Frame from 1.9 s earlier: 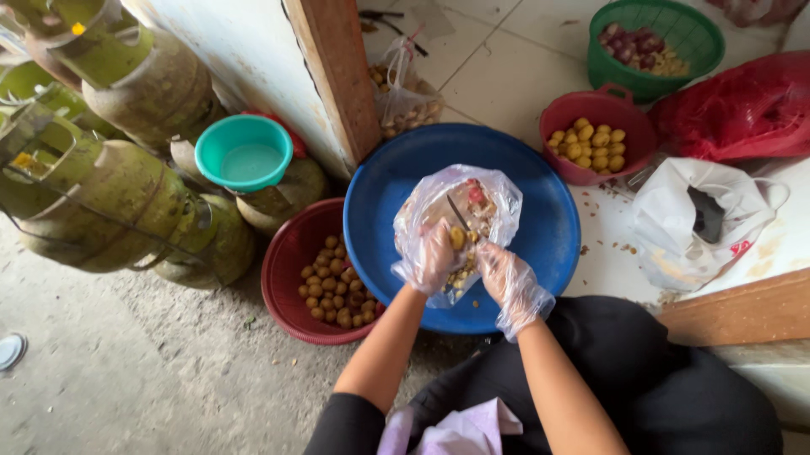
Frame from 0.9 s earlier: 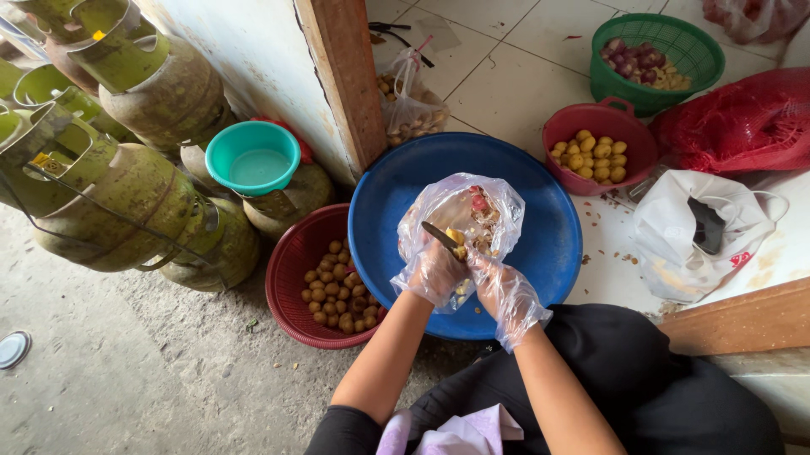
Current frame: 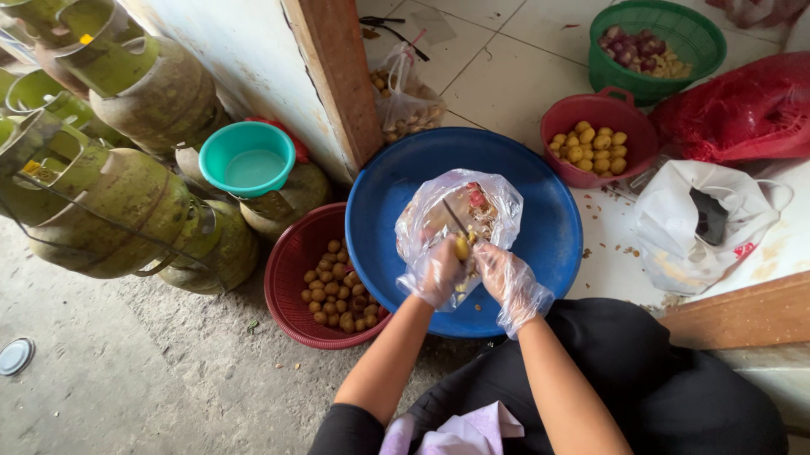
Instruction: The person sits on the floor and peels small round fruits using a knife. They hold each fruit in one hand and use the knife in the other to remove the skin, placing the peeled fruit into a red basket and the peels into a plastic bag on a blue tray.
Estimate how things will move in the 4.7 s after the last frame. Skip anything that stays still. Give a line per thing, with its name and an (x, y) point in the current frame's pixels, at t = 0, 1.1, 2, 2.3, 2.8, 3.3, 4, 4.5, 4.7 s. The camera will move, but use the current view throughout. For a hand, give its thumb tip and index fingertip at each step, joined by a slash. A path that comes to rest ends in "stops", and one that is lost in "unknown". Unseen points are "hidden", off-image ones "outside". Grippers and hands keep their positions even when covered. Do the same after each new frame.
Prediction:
small knife: (458, 224) (441, 240) (460, 234) (467, 223) (450, 233) (469, 221) (461, 225) (472, 223) (475, 226)
left hand: (454, 237)/(468, 251) (440, 230)/(455, 242) (465, 249)/(463, 242) (447, 233)/(458, 233) (428, 233)/(462, 233) (460, 236)/(476, 244) (458, 232)/(467, 242) (457, 237)/(472, 244) (455, 229)/(472, 241)
right hand: (476, 250)/(478, 246) (469, 266)/(465, 259) (475, 262)/(472, 260) (482, 257)/(480, 261) (472, 270)/(472, 266) (484, 253)/(481, 258) (479, 259)/(479, 261) (484, 253)/(478, 264) (486, 251)/(483, 272)

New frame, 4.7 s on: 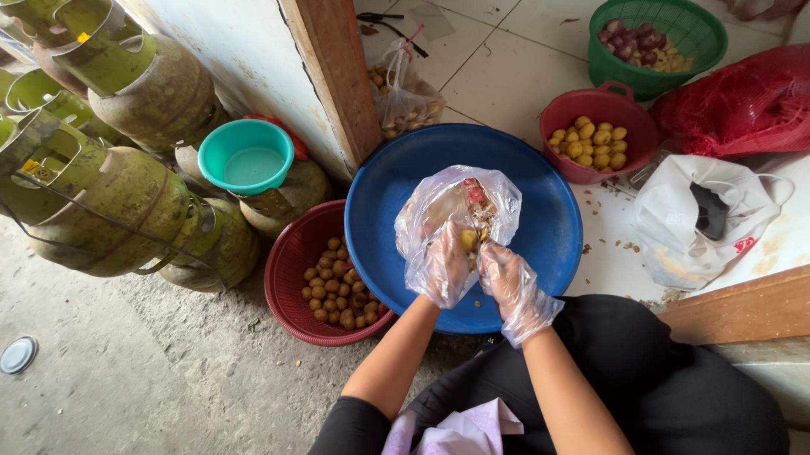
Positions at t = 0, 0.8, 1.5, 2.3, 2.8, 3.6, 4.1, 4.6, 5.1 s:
small knife: (473, 224) (464, 221) (457, 224) (443, 233) (451, 223) (462, 219) (440, 232) (457, 220) (445, 231)
small round yellow fruit: (468, 239) (468, 245) (452, 237) (458, 246) (455, 237) (449, 239) (451, 237) (461, 240) (454, 238)
left hand: (453, 226)/(471, 238) (470, 245)/(471, 242) (427, 229)/(445, 231) (447, 229)/(455, 225) (452, 228)/(461, 239) (434, 226)/(460, 245) (425, 232)/(447, 222) (457, 233)/(460, 236) (459, 226)/(473, 234)
right hand: (485, 248)/(482, 270) (482, 256)/(480, 255) (475, 259)/(475, 257) (467, 260)/(465, 263) (474, 258)/(474, 255) (477, 250)/(475, 267) (468, 259)/(465, 260) (475, 250)/(474, 254) (470, 261)/(469, 259)

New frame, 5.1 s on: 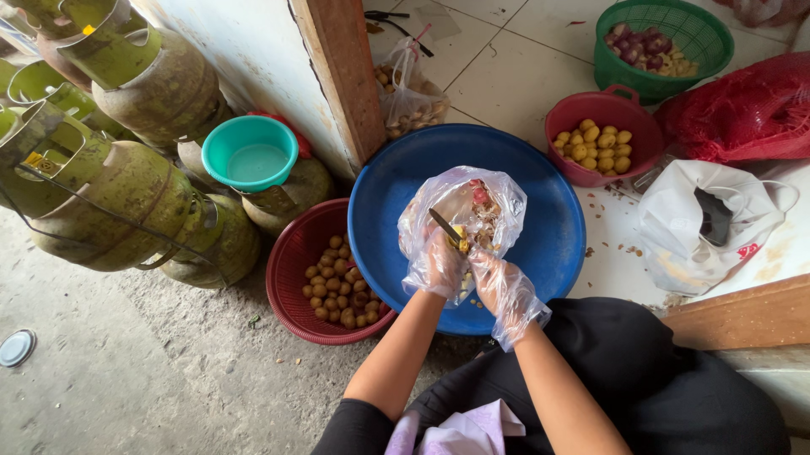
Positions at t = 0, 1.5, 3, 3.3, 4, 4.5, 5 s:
small knife: (448, 229) (451, 228) (464, 219) (455, 224) (446, 231) stops
left hand: (462, 224)/(476, 233) (444, 226)/(467, 234) (462, 230)/(479, 241) (466, 249)/(464, 240) (442, 229)/(459, 231) (450, 223)/(465, 230) (445, 222)/(462, 230)

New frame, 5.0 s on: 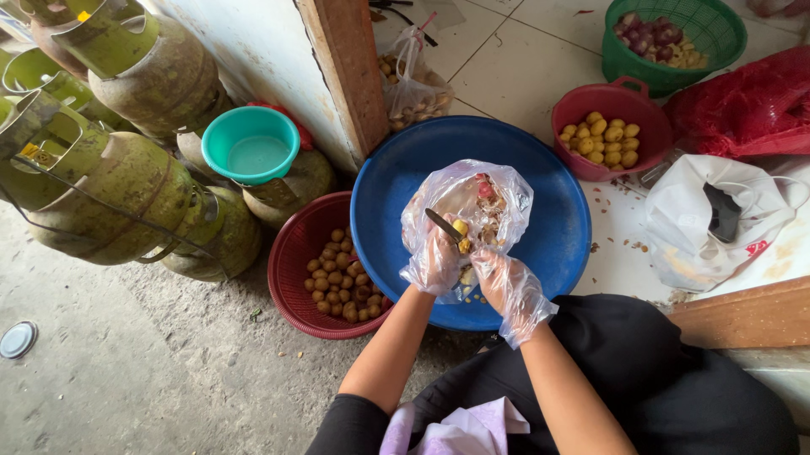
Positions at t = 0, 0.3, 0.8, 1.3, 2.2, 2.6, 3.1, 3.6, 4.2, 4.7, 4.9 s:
small knife: (447, 227) (447, 229) (455, 222) (445, 230) (470, 233) (487, 248) (509, 266) (474, 260) (446, 270) (454, 275) (456, 272)
small round yellow fruit: (459, 230) (459, 233) (454, 233) (458, 234) (441, 230) (459, 232) (617, 127) hidden hidden hidden hidden
left hand: (446, 219)/(462, 227) (445, 222)/(456, 227) (443, 217)/(457, 230) (456, 220)/(466, 225) (423, 219)/(445, 223) (445, 218)/(465, 224) (595, 107)/(603, 129) (444, 200)/(447, 189) (326, 298)/(330, 300) (362, 319)/(366, 316) (367, 316)/(372, 313)
right hand: (477, 263)/(477, 262) (474, 258)/(472, 258) (479, 259)/(478, 258) (473, 257)/(470, 248) (487, 244)/(482, 249) (491, 263)/(493, 268) (521, 273)/(521, 280) (504, 284)/(499, 286) (488, 299)/(475, 279) (480, 292)/(478, 280) (479, 288)/(477, 276)

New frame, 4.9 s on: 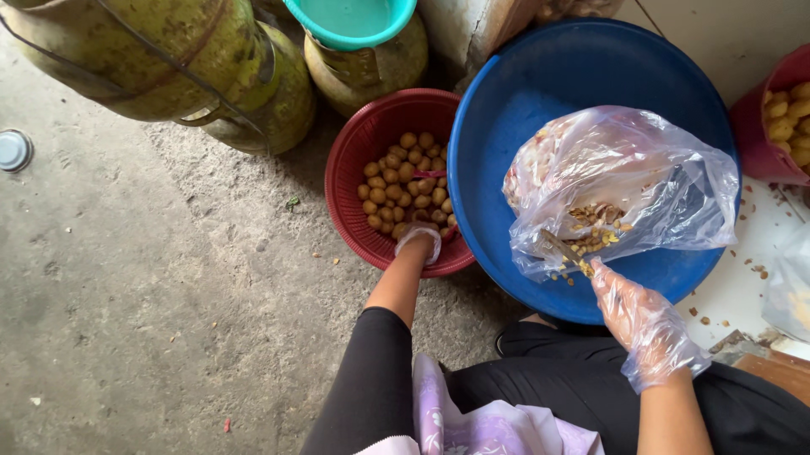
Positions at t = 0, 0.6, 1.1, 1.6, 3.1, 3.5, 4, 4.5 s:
small knife: (568, 252) (546, 228) (637, 241) (653, 253) (621, 228) (625, 214) (619, 222) (655, 221)
small round brownish fruit: hidden (426, 228) (495, 248) (626, 254) (595, 221) (612, 229) (606, 228) (617, 233)
left hand: (423, 247)/(428, 243) (419, 221)/(425, 230) (503, 249)/(499, 240) (623, 232)/(635, 253) (598, 216)/(600, 212) (610, 227)/(607, 225) (608, 206)/(612, 218) (613, 227)/(608, 229)
right hand: (595, 283)/(594, 265) (580, 263)/(577, 248) (655, 285)/(640, 273) (670, 310)/(663, 287) (638, 280)/(624, 273) (620, 271)/(637, 244) (636, 284)/(637, 263) (664, 276)/(648, 269)

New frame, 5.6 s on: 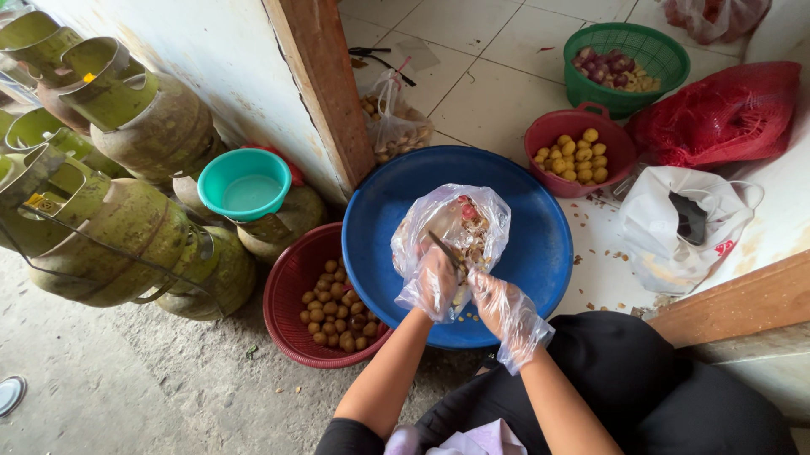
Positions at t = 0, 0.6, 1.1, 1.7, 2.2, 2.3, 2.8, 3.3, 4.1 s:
left hand: (451, 258)/(454, 254) (451, 263)/(450, 246) (455, 257)/(457, 262) (421, 247)/(454, 248) (452, 249)/(462, 255) (458, 256)/(463, 255) (441, 245)/(466, 253) (432, 247)/(455, 248) (447, 246)/(452, 250)

